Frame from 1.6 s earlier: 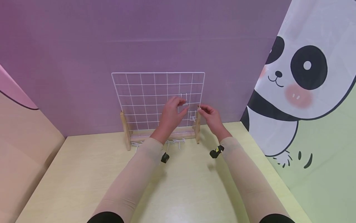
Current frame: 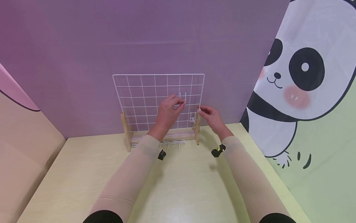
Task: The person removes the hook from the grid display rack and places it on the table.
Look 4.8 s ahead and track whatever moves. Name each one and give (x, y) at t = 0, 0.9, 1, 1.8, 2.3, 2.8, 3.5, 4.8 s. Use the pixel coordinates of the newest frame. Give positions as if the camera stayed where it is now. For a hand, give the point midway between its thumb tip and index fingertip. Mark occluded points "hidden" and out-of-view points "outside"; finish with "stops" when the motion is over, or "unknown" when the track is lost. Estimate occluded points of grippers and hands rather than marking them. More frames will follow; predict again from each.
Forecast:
white wire hook: (182, 100) (181, 104) (180, 106) (168, 122) (161, 129) (153, 137) (150, 146) (149, 152)
left hand: (180, 104) (175, 107) (174, 108) (163, 120) (155, 129) (147, 137) (143, 146) (143, 154)

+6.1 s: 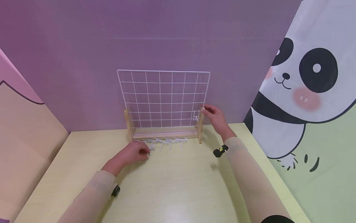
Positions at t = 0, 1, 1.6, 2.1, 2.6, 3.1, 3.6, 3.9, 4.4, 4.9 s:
left hand: (145, 155) (146, 152) (155, 145) (165, 138) (177, 128) (186, 123) (192, 121) (193, 122) (193, 121) (191, 119)

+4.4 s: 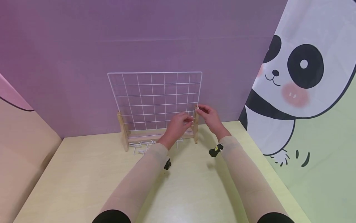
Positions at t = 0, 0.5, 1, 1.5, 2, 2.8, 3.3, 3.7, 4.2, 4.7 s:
white wire hook: (190, 118) (190, 116) (189, 112) (188, 112) (184, 114) (177, 122) (174, 125) (172, 129) (168, 135) (166, 142)
left hand: (188, 122) (186, 120) (185, 116) (183, 115) (179, 117) (171, 125) (167, 128) (165, 131) (161, 136) (159, 141)

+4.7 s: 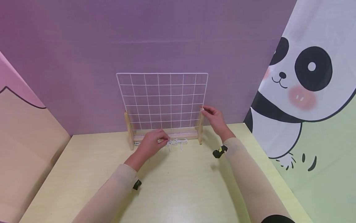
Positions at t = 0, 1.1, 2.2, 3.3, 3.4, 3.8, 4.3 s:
white wire hook: (171, 142) (170, 148) stops
left hand: (164, 140) (164, 147) (164, 150) (164, 153) (163, 153) (163, 154) (161, 151)

